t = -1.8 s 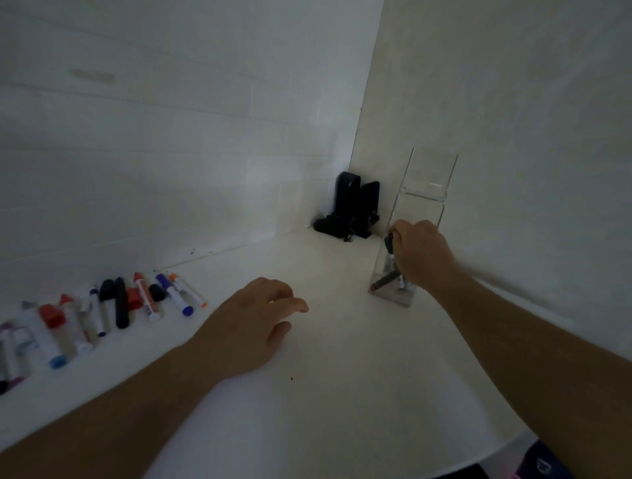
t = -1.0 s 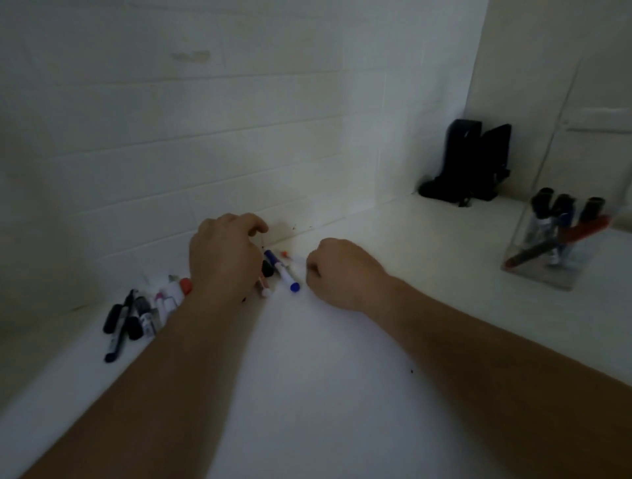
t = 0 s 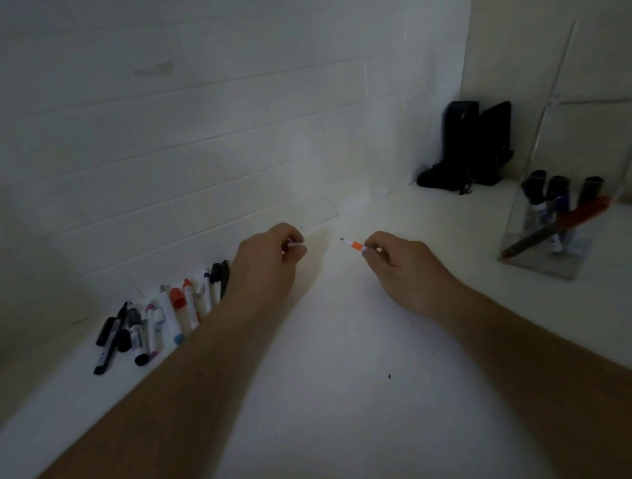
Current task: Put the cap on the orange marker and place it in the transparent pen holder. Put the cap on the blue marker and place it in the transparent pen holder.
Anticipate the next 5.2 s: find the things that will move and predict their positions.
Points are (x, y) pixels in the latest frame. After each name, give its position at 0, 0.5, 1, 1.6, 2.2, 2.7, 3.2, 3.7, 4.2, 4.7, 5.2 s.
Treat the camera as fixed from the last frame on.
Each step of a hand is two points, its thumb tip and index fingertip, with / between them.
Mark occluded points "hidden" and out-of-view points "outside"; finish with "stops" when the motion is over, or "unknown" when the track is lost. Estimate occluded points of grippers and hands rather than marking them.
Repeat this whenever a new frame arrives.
thin white marker with orange band: (367, 250) (356, 251) (351, 260) (359, 263) (597, 111) (534, 211) (528, 222) stops
small white cap: (295, 244) (312, 245) (324, 260) (339, 262) (628, 67) (580, 140) (548, 189) stops
blue and white marker: (253, 275) (253, 275) (253, 275) (253, 275) (253, 275) (253, 275) (253, 275) (285, 268) (345, 238) (354, 232) (345, 247)
short black cap: (252, 274) (252, 274) (252, 274) (252, 274) (252, 274) (252, 274) (252, 274) (252, 274) (256, 269) (307, 243) (295, 243)
left hand: (302, 243)/(300, 241) (307, 246)/(314, 245) (326, 255)/(328, 261) (337, 261)/(344, 255) (366, 298)/(391, 281) (360, 301)/(387, 287) (222, 243)/(261, 220) (229, 262)/(243, 249) (261, 276)/(267, 254) (313, 248)/(312, 232) (291, 257)/(297, 234)
right hand: (369, 248)/(368, 257) (350, 252)/(350, 249) (349, 258)/(351, 261) (343, 257)/(352, 266) (603, 91)/(631, 42) (561, 171)/(534, 176) (343, 272)/(321, 259) (290, 277)/(304, 271) (351, 247)/(356, 235) (367, 247)/(352, 226) (338, 247)/(338, 242)

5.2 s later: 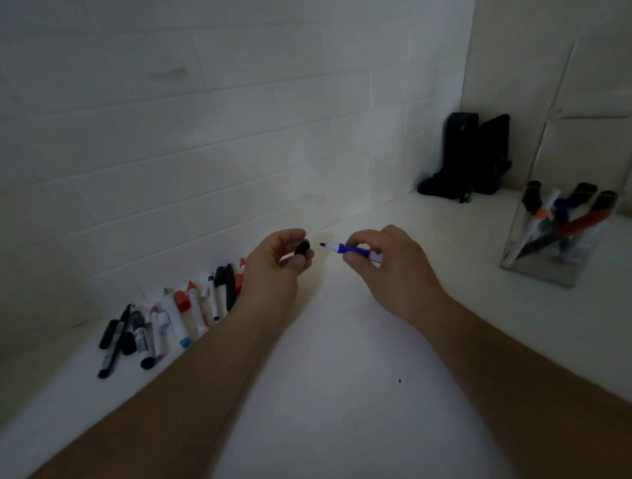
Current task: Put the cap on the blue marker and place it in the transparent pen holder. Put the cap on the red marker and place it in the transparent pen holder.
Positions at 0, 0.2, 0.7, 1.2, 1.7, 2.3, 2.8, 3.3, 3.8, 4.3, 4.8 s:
blue and white marker: (355, 252) (353, 254) (349, 261) (354, 267) (554, 103) (561, 206) hidden hidden hidden hidden hidden
short black cap: (302, 248) (307, 252) (324, 261) (332, 269) (583, 64) (558, 179) hidden hidden hidden hidden hidden
red and white marker: (244, 266) (244, 266) (244, 266) (244, 266) (244, 266) (244, 266) (244, 266) (241, 287) (337, 261) (347, 251) (336, 259)
red cap: (239, 281) (239, 281) (239, 281) (239, 281) (239, 281) (239, 281) (239, 281) (239, 281) (239, 281) (245, 270) (279, 266)
left hand: (298, 262)/(305, 238) (300, 264)/(311, 245) (324, 261)/(326, 262) (336, 270)/(339, 265) (370, 294)/(389, 264) (392, 319)/(418, 298) (352, 287)/(369, 284) (176, 261)/(203, 243) (228, 271)/(238, 256) (248, 268)/(254, 252) (285, 272)/(286, 260)
right hand: (346, 252)/(346, 247) (339, 254)/(341, 248) (341, 261)/(343, 251) (347, 261)/(341, 251) (557, 92)/(565, 72) (573, 174)/(558, 165) (468, 219)/(453, 185) (242, 302)/(242, 280) (340, 270)/(342, 256) (350, 263)/(352, 240) (335, 259)/(330, 251)

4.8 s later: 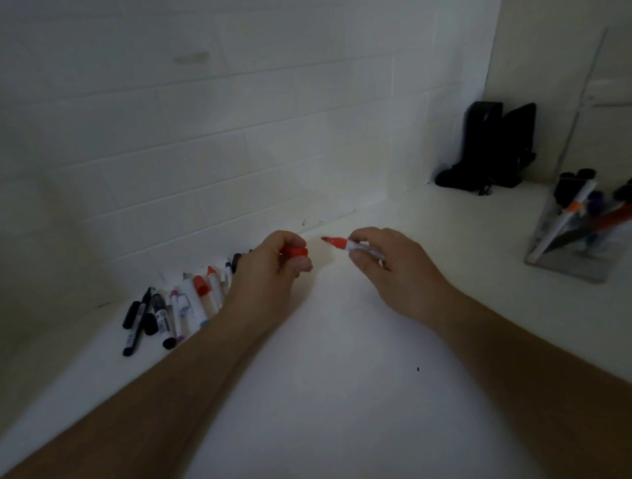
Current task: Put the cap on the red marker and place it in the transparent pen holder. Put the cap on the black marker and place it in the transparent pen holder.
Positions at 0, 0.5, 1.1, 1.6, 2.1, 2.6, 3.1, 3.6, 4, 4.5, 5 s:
transparent pen holder: (592, 170) (592, 170) (592, 170) (592, 170) (592, 170) (592, 170) (599, 165) (404, 173) (411, 166) stops
red and white marker: (355, 247) (352, 253) (349, 258) (354, 266) (439, 198) outside (417, 212) stops
red cap: (297, 253) (306, 253) (323, 259) (327, 264) (409, 188) outside (417, 195) stops
all-black marker: (245, 273) (245, 273) (245, 273) (245, 273) (245, 273) (245, 273) (245, 273) (245, 273) (245, 273) (243, 266) (304, 254)
left hand: (303, 259)/(304, 248) (301, 259)/(309, 249) (315, 259)/(321, 258) (321, 261)/(324, 265) (342, 295)/(368, 265) (351, 308)/(382, 292) (353, 309)/(382, 293) (334, 305)/(358, 300) (205, 243)/(232, 238) (186, 266)/(213, 248) (200, 252)/(218, 243)
right hand: (354, 248)/(348, 239) (347, 253)/(344, 241) (346, 258)/(343, 254) (341, 262)/(346, 267) (416, 206)/(413, 190) (631, 155)/outside (536, 219)/(571, 185) (383, 227)/(402, 170) (312, 239)/(307, 209) (237, 278)/(245, 277) (313, 265)/(312, 257)

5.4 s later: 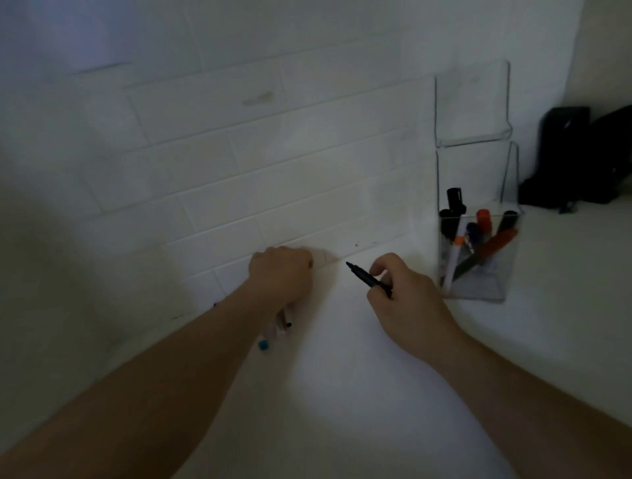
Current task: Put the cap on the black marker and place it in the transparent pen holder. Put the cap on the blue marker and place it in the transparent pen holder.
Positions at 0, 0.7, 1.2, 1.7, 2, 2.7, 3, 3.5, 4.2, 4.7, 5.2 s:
all-black marker: (370, 279) (364, 277) (367, 285) (363, 292) (365, 295) (434, 205) (479, 177) (469, 232) (453, 244) stops
black cap with clip: (309, 264) (302, 264) (328, 280) (329, 285) (332, 290) (433, 151) (482, 132) (472, 217) (458, 225) stops
thin white marker with blue band: (286, 316) (286, 316) (286, 316) (286, 316) (286, 316) (286, 316) (286, 316) (286, 316) (281, 307) (348, 296) (357, 278)
small white cap: hidden hidden hidden hidden hidden hidden hidden hidden hidden (263, 294) (278, 288)
left hand: (302, 271)/(307, 269) (294, 274)/(308, 258) (319, 283)/(336, 270) (325, 285)/(337, 281) (329, 291)/(338, 285) (373, 297)/(364, 267) (390, 317)/(397, 286) (385, 328)/(399, 318) (242, 274)/(256, 266) (282, 300)/(262, 291) (289, 281)/(284, 287)
right hand: (377, 286)/(372, 277) (360, 281)/(353, 268) (357, 286)/(350, 275) (354, 291)/(355, 292) (356, 293)/(356, 296) (425, 180)/(431, 108) (474, 154)/(477, 106) (479, 201)/(463, 200) (288, 306)/(281, 307) (355, 302)/(350, 285) (382, 299)/(357, 279)

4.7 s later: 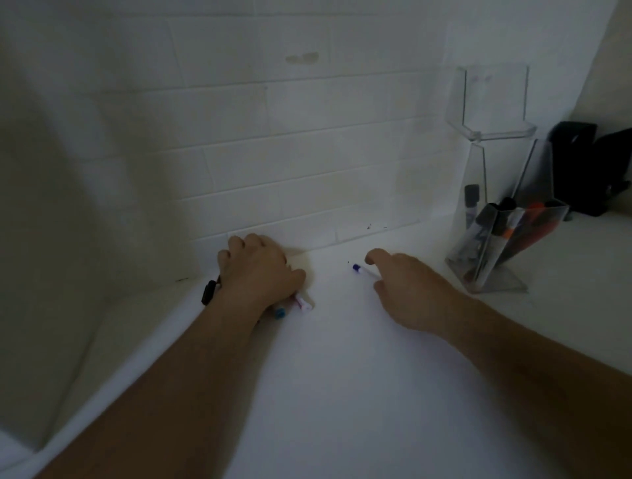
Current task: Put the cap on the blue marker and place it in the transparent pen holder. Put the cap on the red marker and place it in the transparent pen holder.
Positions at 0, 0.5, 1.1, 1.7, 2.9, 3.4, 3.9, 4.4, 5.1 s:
thin white marker with blue band: (368, 274) (381, 256) (385, 258) (384, 257) (376, 264) (538, 180) hidden hidden hidden
small white cap: (276, 265) (297, 259) (326, 251) (334, 249) (362, 250) (550, 145) hidden hidden hidden
red and white marker: (299, 296) (299, 296) (299, 296) (299, 296) (299, 296) (299, 296) (299, 296) (279, 287) (370, 258)
red cap: (271, 274) (271, 274) (271, 274) (271, 274) (271, 274) (271, 274) (271, 274) (271, 274) (278, 251)
left hand: (297, 272)/(273, 262) (309, 253)/(302, 259) (331, 256)/(333, 249) (328, 257)/(339, 250) (360, 244)/(354, 231) (374, 267)/(375, 254) (386, 293)/(390, 291) (241, 239)/(253, 233) (289, 249)/(291, 243)
right hand: (375, 279)/(369, 263) (400, 280)/(377, 258) (389, 263)/(377, 263) (378, 255)/(372, 253) (375, 269)/(360, 254) (531, 172)/(535, 144) (517, 193)/(494, 172) (296, 286)/(279, 281) (367, 266)/(366, 264)

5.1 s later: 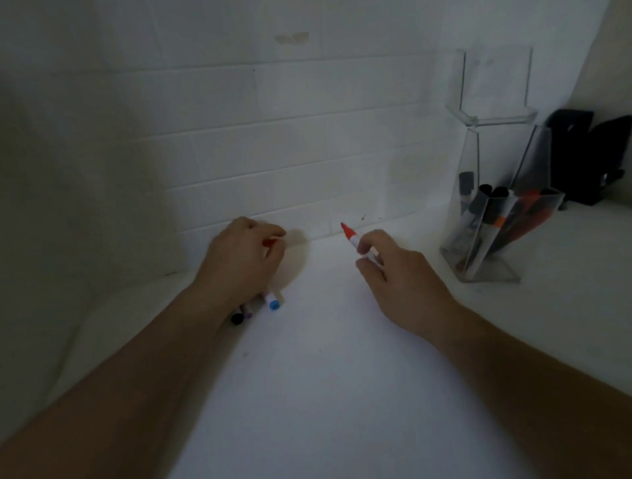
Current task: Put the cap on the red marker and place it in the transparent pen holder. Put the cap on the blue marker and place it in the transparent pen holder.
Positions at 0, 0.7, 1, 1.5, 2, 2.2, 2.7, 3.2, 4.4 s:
red and white marker: (364, 248) (356, 251) (349, 256) (349, 264) (350, 272) (340, 268) (557, 138) (502, 200) (473, 210)
red cap: (270, 242) (291, 242) (303, 251) (320, 259) (326, 268) (318, 258) (594, 79) (508, 171) (479, 183)
thick white marker with light blue end: (270, 296) (270, 296) (270, 296) (270, 296) (270, 296) (270, 296) (270, 296) (270, 296) (251, 275)
left hand: (281, 241)/(283, 234) (295, 249)/(301, 238) (305, 260)/(313, 246) (319, 261)/(325, 260) (327, 267)/(324, 272) (335, 261)/(325, 249) (365, 302)/(379, 281) (365, 316)/(377, 305) (240, 252)/(249, 244)
right hand: (361, 256)/(361, 254) (349, 250)/(355, 259) (345, 255)/(350, 262) (336, 259)/(348, 266) (336, 267)/(347, 276) (337, 273)/(329, 252) (569, 108)/(614, 36) (504, 166)/(504, 165) (274, 285)/(287, 291)

